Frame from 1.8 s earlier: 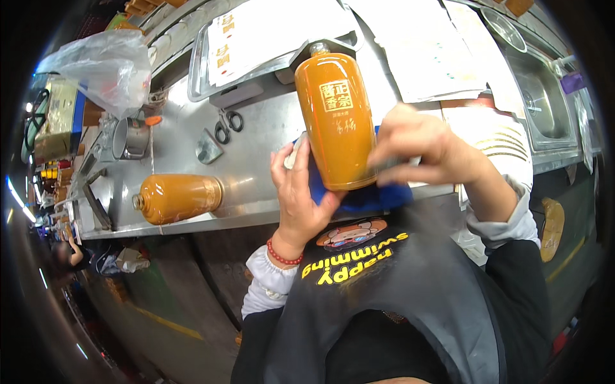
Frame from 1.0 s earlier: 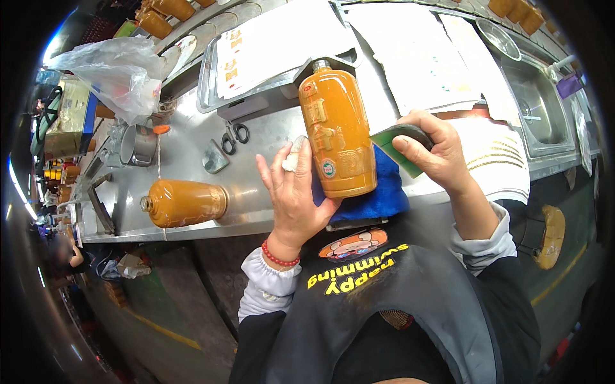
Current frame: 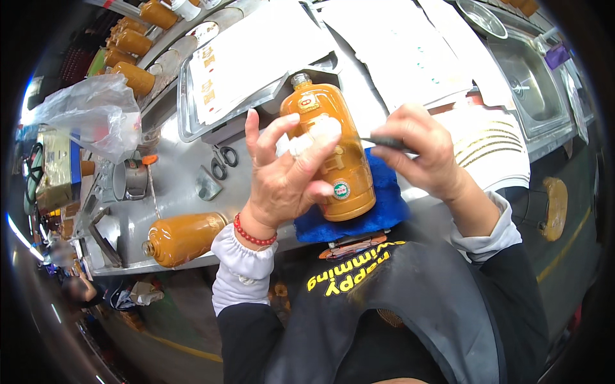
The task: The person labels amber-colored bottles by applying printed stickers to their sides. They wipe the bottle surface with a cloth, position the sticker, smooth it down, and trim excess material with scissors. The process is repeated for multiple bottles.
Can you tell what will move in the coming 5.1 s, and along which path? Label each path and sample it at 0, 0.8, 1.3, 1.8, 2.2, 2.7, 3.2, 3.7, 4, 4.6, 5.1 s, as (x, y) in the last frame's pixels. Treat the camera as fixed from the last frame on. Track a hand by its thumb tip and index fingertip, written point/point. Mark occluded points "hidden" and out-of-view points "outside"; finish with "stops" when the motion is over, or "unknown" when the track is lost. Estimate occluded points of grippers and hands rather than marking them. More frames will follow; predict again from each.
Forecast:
amber ceramic bottle: (332, 154) (342, 196) (273, 321) (258, 346) (296, 342) (300, 337) (284, 351) hidden hidden hidden hidden
amber ceramic bottle: (184, 238) (184, 238) (184, 238) (184, 238) (184, 238) (184, 238) (184, 238) (184, 256) (185, 249) (330, 162) (327, 149)
green and black squeegee: (392, 143) (406, 220) (293, 326) hidden hidden hidden hidden hidden hidden hidden (380, 199)
left hand: (342, 193)/(339, 135) (263, 99)/(291, 99) unknown
right hand: (375, 152)/(374, 134) (382, 209)/(382, 163) (299, 275)/(257, 275) (284, 157)/(252, 156) (284, 137)/(233, 128) (284, 124)/(227, 120) (284, 169)/(248, 152) (304, 252)/(282, 259) (346, 227)/(325, 228) (364, 213)/(369, 171) (368, 199)/(371, 155)

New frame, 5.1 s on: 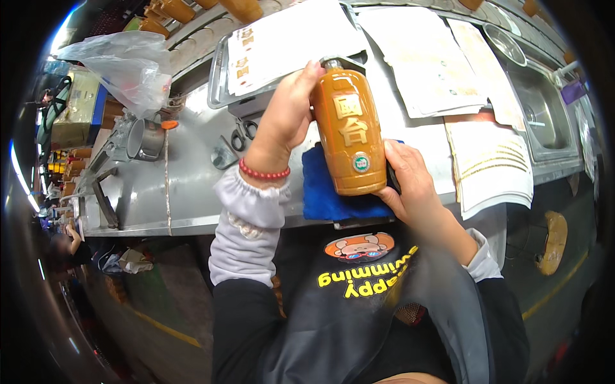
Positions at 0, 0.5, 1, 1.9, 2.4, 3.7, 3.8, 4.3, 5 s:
green and black squeegee: (392, 178) hidden hidden (423, 156) stops
black-handled scissors: (242, 132) (242, 132) (242, 132) (242, 132) (242, 132) (263, 152) (272, 181) (260, 239) (253, 242)
printed decal sheet piece: (244, 38) (247, 37) (260, 29) (248, 53) (195, 193) (192, 250) (190, 251) (193, 254) (200, 252)
small red oval sticker: hidden hidden (272, 30) (278, 38) hidden (211, 210) (209, 213) (214, 216) (226, 214)
left hand: (311, 59)/(333, 75) (248, 48)/(251, 52) (256, 27)/(251, 24) (230, 39)/(238, 42) (181, 196)/(178, 173) (204, 244)/(196, 219) (202, 245)/(193, 220) (205, 248)/(196, 222) (216, 244)/(208, 219)
right hand: (377, 188)/(387, 143) (434, 152)/(434, 121) (436, 141)/(432, 113) (318, 48)/(308, 15) (189, 175)/(191, 165) (284, 156)/(289, 140) (283, 186)/(293, 166) (285, 262)/(290, 233) (269, 268)/(283, 235)

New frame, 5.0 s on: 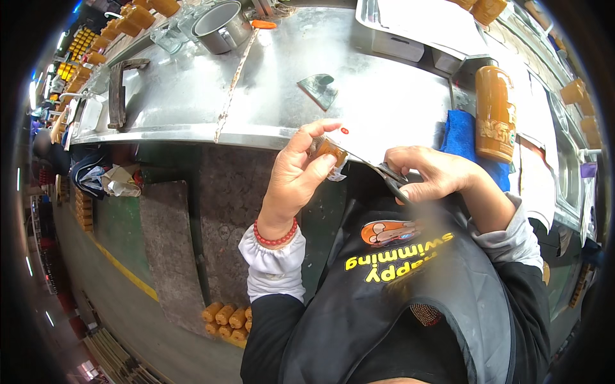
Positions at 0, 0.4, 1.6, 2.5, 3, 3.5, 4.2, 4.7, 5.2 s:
black-handled scissors: (382, 172) (379, 165) (373, 119) stops
printed decal sheet piece: (332, 154) (328, 152) (351, 137) (550, 235) hidden hidden hidden hidden hidden
small red oval sticker: (344, 131) (340, 127) (359, 105) hidden hidden (541, 102) (509, 90) (504, 84) (494, 82)
left hand: (332, 159)/(337, 122) (330, 154)/(333, 118) (351, 134)/(350, 95) (527, 213)/(548, 188) (530, 209)/(540, 185) (493, 127)/(493, 91) (492, 88)/(470, 62) (487, 78)/(476, 66) (489, 77)/(477, 67)
right hand: (402, 207)/(399, 179) (395, 192)/(398, 177) (364, 103)/(364, 99) (558, 251)/(556, 246) (533, 245)/(530, 246) (536, 103)/(534, 99) (515, 93)/(514, 94) (508, 88)/(508, 88) (499, 88)/(500, 84)

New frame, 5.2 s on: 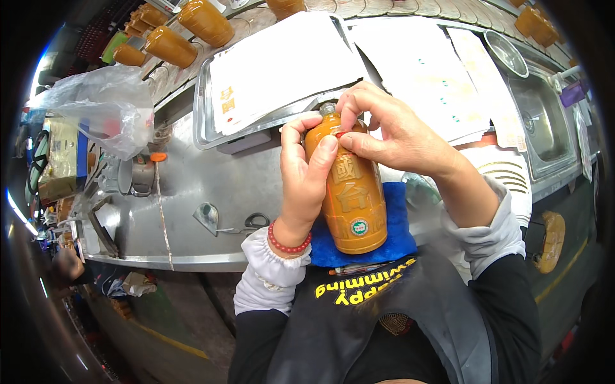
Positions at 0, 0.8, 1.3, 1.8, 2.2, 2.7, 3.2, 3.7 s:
left hand: (325, 139)/(319, 119) (325, 142)/(318, 122) (316, 143)/(304, 118) (325, 136)/(317, 122) stops
right hand: (348, 142)/(352, 130) (351, 137)/(357, 126) (357, 130)/(359, 127) (350, 136)/(358, 128) (351, 134)/(357, 127) (349, 136)/(358, 127) stops

